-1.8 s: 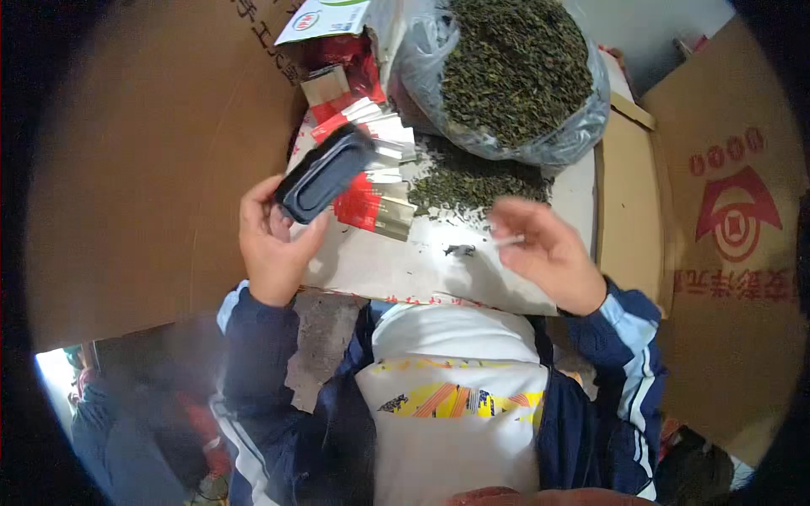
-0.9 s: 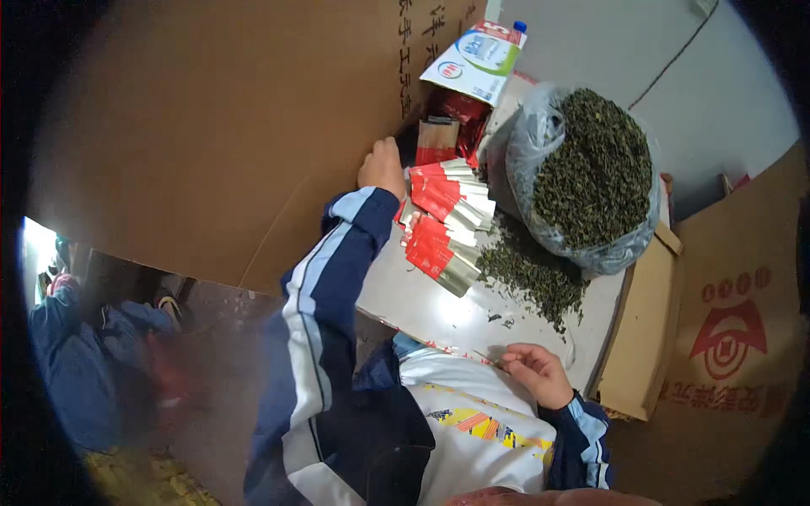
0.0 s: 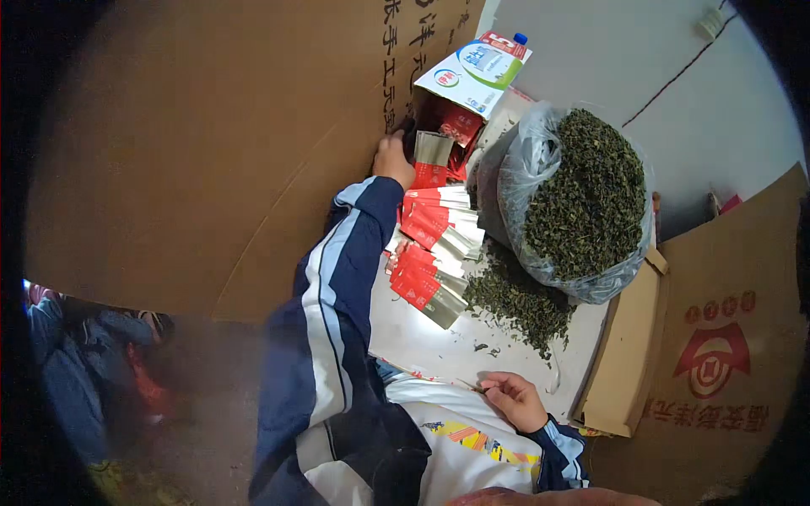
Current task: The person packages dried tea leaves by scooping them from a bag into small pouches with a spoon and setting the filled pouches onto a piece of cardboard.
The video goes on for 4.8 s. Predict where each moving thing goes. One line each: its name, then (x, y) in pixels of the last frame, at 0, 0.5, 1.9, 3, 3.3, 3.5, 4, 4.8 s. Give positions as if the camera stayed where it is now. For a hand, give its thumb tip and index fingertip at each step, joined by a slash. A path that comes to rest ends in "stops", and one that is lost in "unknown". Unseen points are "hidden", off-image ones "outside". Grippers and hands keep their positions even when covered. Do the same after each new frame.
black rectangular device: (408, 137) (404, 134) hidden (400, 155) stops
red and gold pouch: (427, 299) (427, 299) (427, 299) (427, 299) (427, 299) (427, 299) (435, 303) (454, 295)
left hand: (407, 152)/(402, 132) (404, 142)/(395, 131) (435, 99)/(448, 86) (381, 161)/(379, 161) (395, 163)/(391, 159) (428, 251)/(434, 233) (439, 307)/(456, 298) (461, 313)/(486, 297)
right hand: (490, 393)/(486, 378) (490, 391)/(487, 377) (489, 388)/(487, 375) (491, 387)/(489, 376) (492, 388)/(490, 377) (503, 387)/(500, 378) (534, 395)/(534, 385) (565, 371)/(568, 365)

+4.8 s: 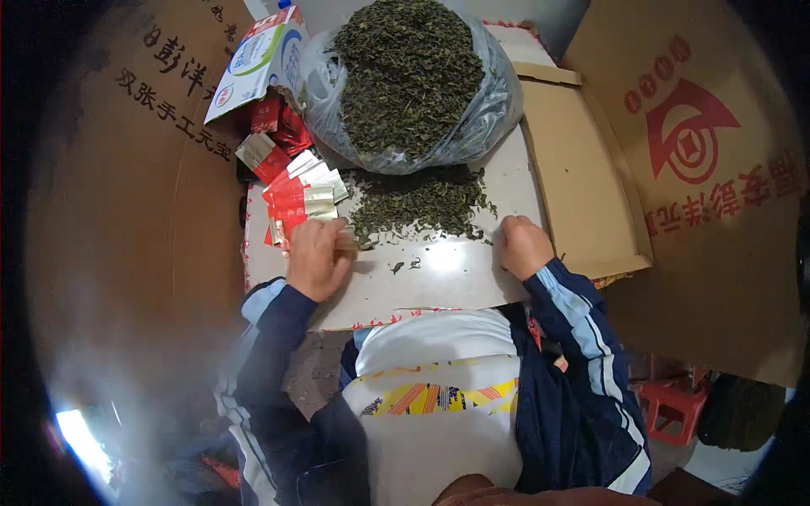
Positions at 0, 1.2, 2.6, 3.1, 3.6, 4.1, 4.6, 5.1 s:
clear plastic spoon: (497, 247) (443, 211) (438, 211) (434, 186) (435, 138) (432, 126) (432, 137) (420, 141)
red and gold pouch: (339, 240) (421, 221) (423, 226) (406, 213) (402, 199) (397, 171) (397, 163) (407, 172)
left hand: (339, 253)/(342, 226) (423, 234)/(411, 193) (427, 236)/(411, 204) (419, 214)/(396, 196) (412, 204)/(385, 187) (415, 177)/(383, 160) (412, 175)/(381, 156) (419, 183)/(390, 158)
right hand: (507, 238)/(507, 230) (454, 213)/(453, 208) (441, 193)/(447, 206) (459, 149)/(462, 173) (446, 117)/(450, 132) (444, 112)/(445, 115) (460, 114)/(451, 116) (434, 119)/(432, 126)

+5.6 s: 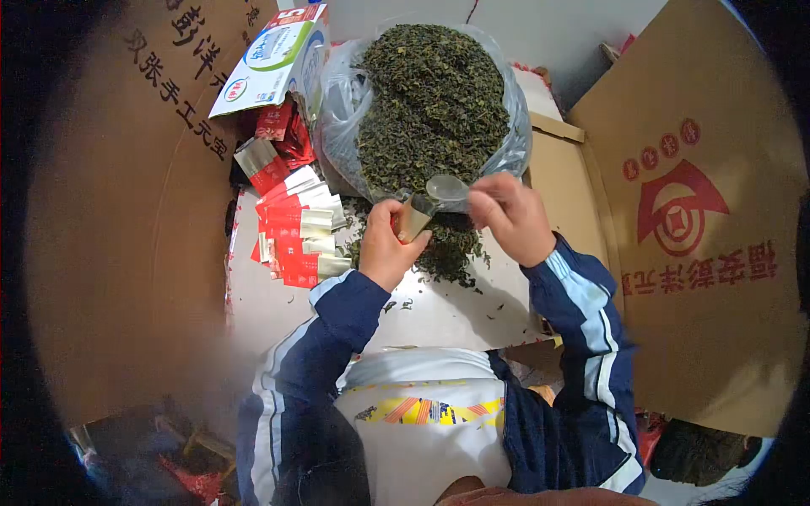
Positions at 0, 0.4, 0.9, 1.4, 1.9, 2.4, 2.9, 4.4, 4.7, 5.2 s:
clear plastic spoon: (454, 190) (440, 191) (440, 175) (448, 187) (439, 209) (440, 215) (461, 202) (458, 193) (441, 205) (424, 219)
red and gold pouch: (413, 219) (404, 221) (403, 219) (406, 220) (420, 231) (411, 233) (406, 243) (413, 224) (415, 231) (412, 239)
right hand: (473, 196)/(474, 194) (463, 176)/(459, 187) (462, 163)/(457, 166) (477, 179)/(468, 181) (449, 209)/(449, 204) (466, 238)/(448, 227) (487, 222)/(478, 208) (487, 186)/(478, 186) (465, 197)/(460, 199) (454, 233)/(436, 224)

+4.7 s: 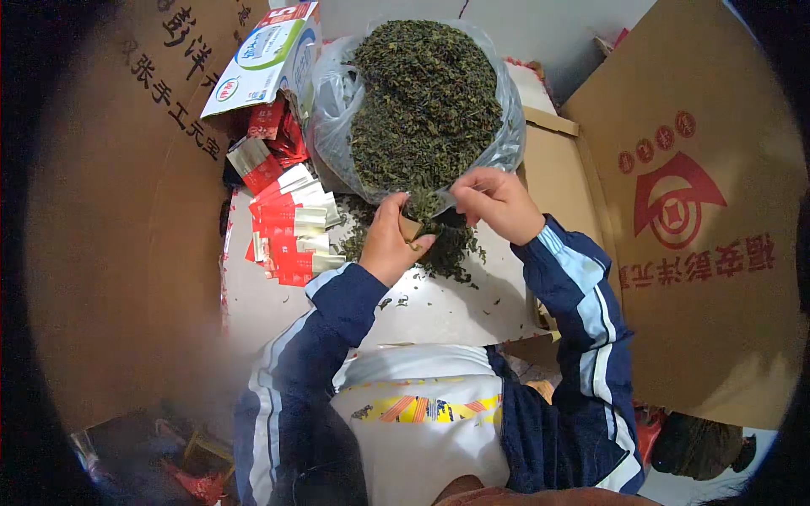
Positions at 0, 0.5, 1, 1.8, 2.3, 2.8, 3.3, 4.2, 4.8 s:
clear plastic spoon: (434, 200) (417, 214) (435, 218) (463, 284) stops
red and gold pouch: (409, 226) (406, 235) (401, 243) (402, 260) (404, 261) (416, 270) (416, 276) (455, 262) (565, 152)
left hand: (429, 236)/(401, 193) (426, 240)/(402, 203) (426, 245)/(400, 211) (420, 261)/(396, 235) (429, 268)/(401, 240) (426, 271)/(403, 248) (418, 286)/(407, 248) (445, 294)/(445, 239) (408, 289)/(418, 273)
right hand: (458, 192)/(453, 193) (448, 228)/(429, 219) (464, 245)/(446, 233) (498, 291)/(507, 274) (532, 316)/(540, 303) (430, 294)/(443, 262) (420, 291)/(422, 265) (440, 275)/(458, 237) (558, 147)/(564, 155)

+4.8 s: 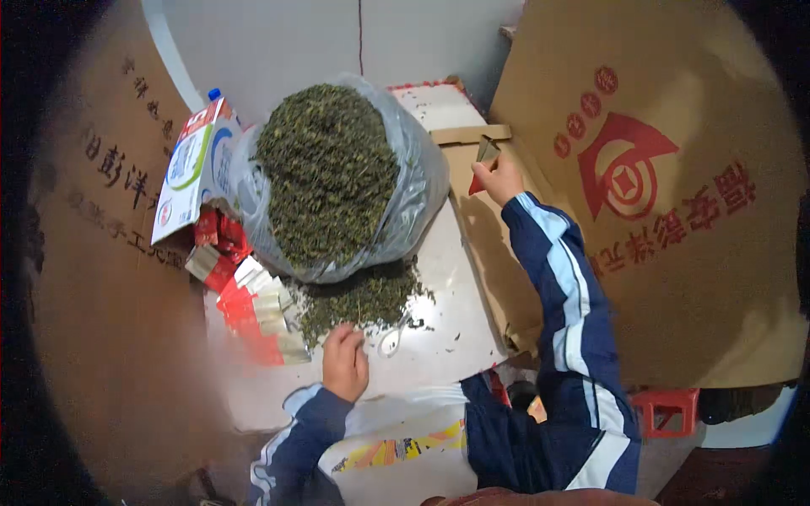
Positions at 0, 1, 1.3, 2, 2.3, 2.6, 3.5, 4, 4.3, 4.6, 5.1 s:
clear plastic spoon: (395, 336) (395, 336) (395, 336) (395, 336) (378, 347) (383, 348) (356, 337) (360, 327) (354, 341) (361, 346) (364, 350)
red and gold pouch: (482, 166) (438, 125) (437, 128) (436, 146) stops
red and gold pouch: (280, 349) (280, 349) (280, 349) (280, 349) (284, 349) (287, 347) (335, 330) (342, 325) (348, 331) (349, 333) (355, 339)
left hand: (358, 350)/(361, 335) (360, 344)/(360, 331) (360, 344)/(360, 331) (344, 351)/(345, 339) (280, 363)/(279, 340) (279, 358)/(278, 334) (324, 331)/(322, 319) (360, 351)/(346, 321) (352, 349)/(337, 315) stops
right hand: (474, 163)/(486, 167) (431, 137)/(442, 125) (433, 139)/(445, 124) (438, 249)/(432, 240) (410, 325)/(401, 321) (404, 326)/(404, 321) (380, 338)/(375, 331) (391, 332)/(384, 331) (393, 334)/(386, 341) (395, 341)/(394, 346) (401, 345)/(397, 349)

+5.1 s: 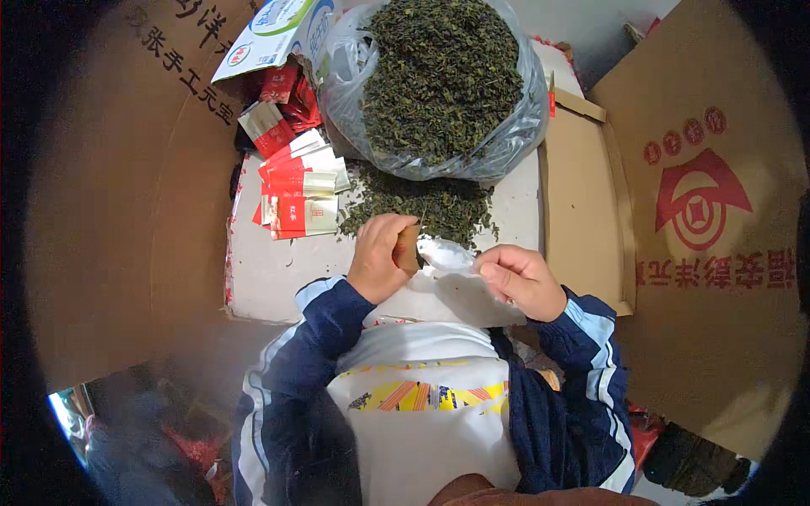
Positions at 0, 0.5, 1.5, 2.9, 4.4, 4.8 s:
clear plastic spoon: (454, 258) (453, 263) (458, 212) (449, 150) (465, 144) (461, 133)
red and gold pouch: (406, 249) (410, 252) (408, 223) (404, 189) (414, 201) (414, 198)
left hand: (410, 260)/(411, 220) (411, 262)/(417, 225) (420, 234)/(408, 209) (415, 203)/(394, 170) (424, 213)/(407, 181) (425, 210)/(405, 177)
right hand: (484, 268)/(472, 272) (477, 273)/(467, 273) (482, 221)/(479, 216) (480, 155)/(475, 147) (488, 151)/(486, 146) (495, 147)/(483, 138)

